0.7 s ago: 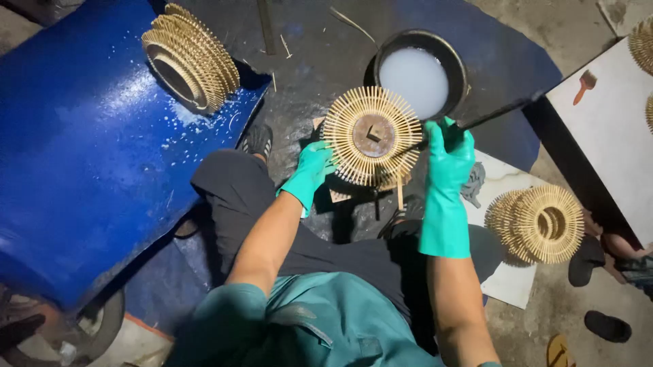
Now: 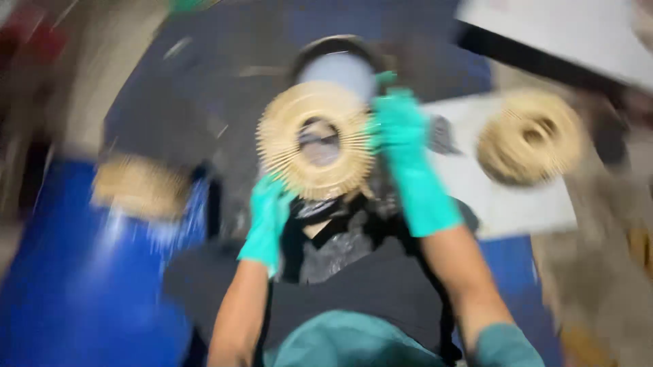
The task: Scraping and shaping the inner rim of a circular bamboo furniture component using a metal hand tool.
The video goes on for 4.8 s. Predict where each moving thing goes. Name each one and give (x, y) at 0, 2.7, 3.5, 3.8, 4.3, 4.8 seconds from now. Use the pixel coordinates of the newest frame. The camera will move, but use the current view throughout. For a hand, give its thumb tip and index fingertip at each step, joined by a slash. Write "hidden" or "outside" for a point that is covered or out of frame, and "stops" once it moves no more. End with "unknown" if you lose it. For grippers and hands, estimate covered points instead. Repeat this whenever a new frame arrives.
spoked bamboo ring: (317, 141) (137, 183) (301, 242) stops
spoked bamboo ring: (538, 134) hidden (370, 116) (402, 116) stops
long flat metal scraping tool: hidden (442, 130) (442, 155) (449, 191) (457, 208) (459, 202)
left hand: (280, 183)/(283, 173) (130, 219)/(127, 215) (310, 166)/(306, 150) (348, 160)/(333, 142) (350, 151)/(339, 136) (347, 151)/(338, 136)
right hand: (384, 114)/(384, 98) (445, 79)/(439, 80) (432, 136)/(427, 135) (458, 142)/(455, 135) (448, 193)/(431, 192) (451, 195)/(436, 193)

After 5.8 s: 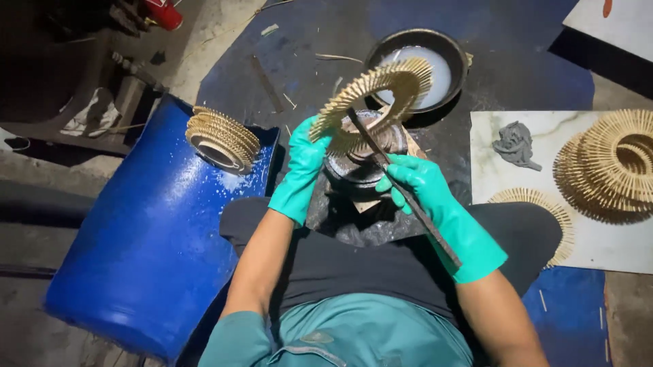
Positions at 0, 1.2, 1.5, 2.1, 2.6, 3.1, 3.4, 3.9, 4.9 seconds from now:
long flat metal scraping tool: (403, 188) (408, 192) (407, 185) (408, 200) (409, 199) (404, 186) (402, 185) (400, 191) (404, 184)

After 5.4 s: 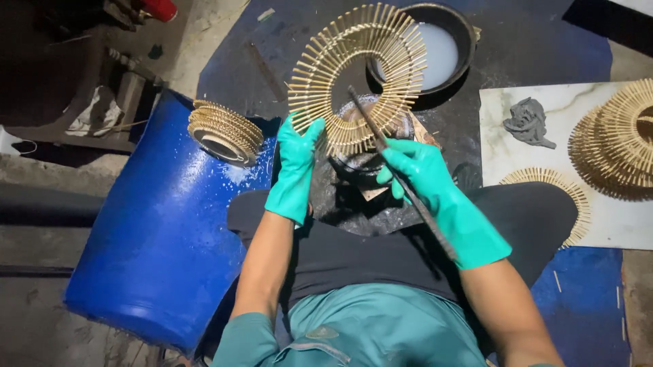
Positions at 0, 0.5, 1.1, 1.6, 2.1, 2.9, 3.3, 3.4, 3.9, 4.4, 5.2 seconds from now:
spoked bamboo ring: (357, 80) (358, 76) (363, 79) (364, 80) (370, 86) (365, 84) (363, 93) (361, 88) (372, 99) (364, 89) (366, 94)
long flat metal scraping tool: (401, 173) (409, 185) (402, 177) (406, 183) (406, 176) (400, 174) (399, 184) (405, 180) (405, 180) (400, 175) (405, 187)

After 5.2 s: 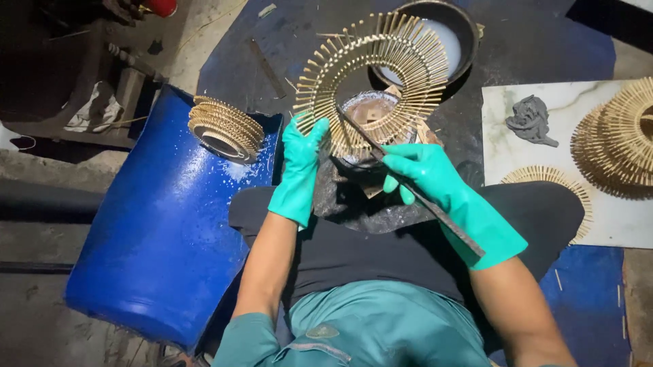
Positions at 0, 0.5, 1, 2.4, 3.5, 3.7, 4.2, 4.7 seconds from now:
spoked bamboo ring: (370, 84) (371, 84) (370, 81) (293, 79) (386, 112) (385, 117) (379, 112) (378, 112)
long flat metal scraping tool: (410, 181) (409, 175) (410, 177) (430, 142) (416, 158) stops
left hand: (324, 119)/(319, 110) (329, 125)/(319, 106) (326, 123)/(318, 110) (270, 117)/(256, 107) (341, 138)/(327, 121) (342, 132)/(328, 122) (342, 133)/(328, 121) (341, 129)/(323, 116)
right hand: (389, 156)/(381, 154) (393, 151)/(381, 144) (393, 153)/(385, 147) (427, 143)/(438, 133) (426, 104)/(429, 107) (420, 99)/(426, 102) (411, 92)/(416, 95) (411, 94)/(414, 95)

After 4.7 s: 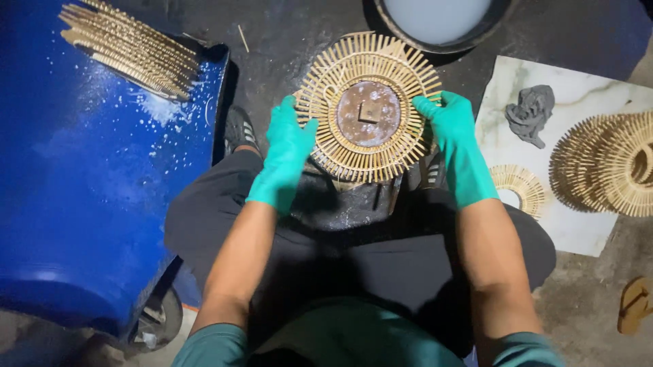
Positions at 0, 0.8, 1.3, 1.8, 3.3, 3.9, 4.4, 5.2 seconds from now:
spoked bamboo ring: (368, 110) (365, 119) (378, 117) (364, 124) (360, 114) (355, 114) (353, 112) (359, 116)
round rotating metal mould: (368, 114) (368, 114) (375, 121) (365, 128) (358, 118) (356, 117) (355, 115) (360, 118)
left hand: (316, 120)/(294, 93) (370, 137)/(367, 101) (342, 104)/(340, 81) (341, 105)/(345, 91) (322, 105)/(321, 83) (366, 147)/(346, 96) (353, 145)/(349, 88) (355, 146)/(353, 98)
right hand: (416, 99)/(419, 98) (413, 106)/(427, 101) (442, 94)/(453, 105) (369, 92)/(389, 95) (482, 40)/(485, 41) (454, 99)/(465, 108) (395, 151)/(404, 154) (388, 154)/(397, 151)

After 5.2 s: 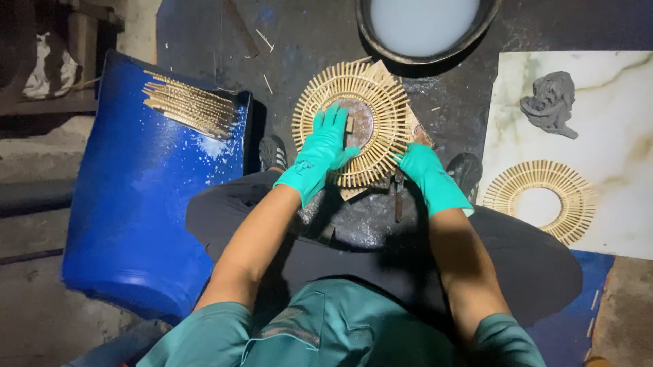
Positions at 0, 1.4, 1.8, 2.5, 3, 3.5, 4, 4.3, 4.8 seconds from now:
spoked bamboo ring: (351, 123) (342, 122) (343, 115) (345, 133) (341, 131) (339, 134) (343, 127) stops
long flat metal scraping tool: (399, 183) (398, 197) (404, 206) (398, 198) (401, 191) (408, 202) (396, 183) (408, 184) (406, 180)
round rotating metal mould: (349, 124) (341, 124) (341, 117) (344, 134) (341, 131) (337, 135) (343, 128) (339, 128) (337, 125)
right hand: (393, 155)/(403, 152) (402, 179)/(400, 166) (409, 182)/(404, 171) (402, 174)/(402, 160) (406, 176)/(402, 167) (413, 179)/(407, 169) (399, 163)/(392, 160) (411, 167)/(405, 159) (409, 170)/(400, 177)

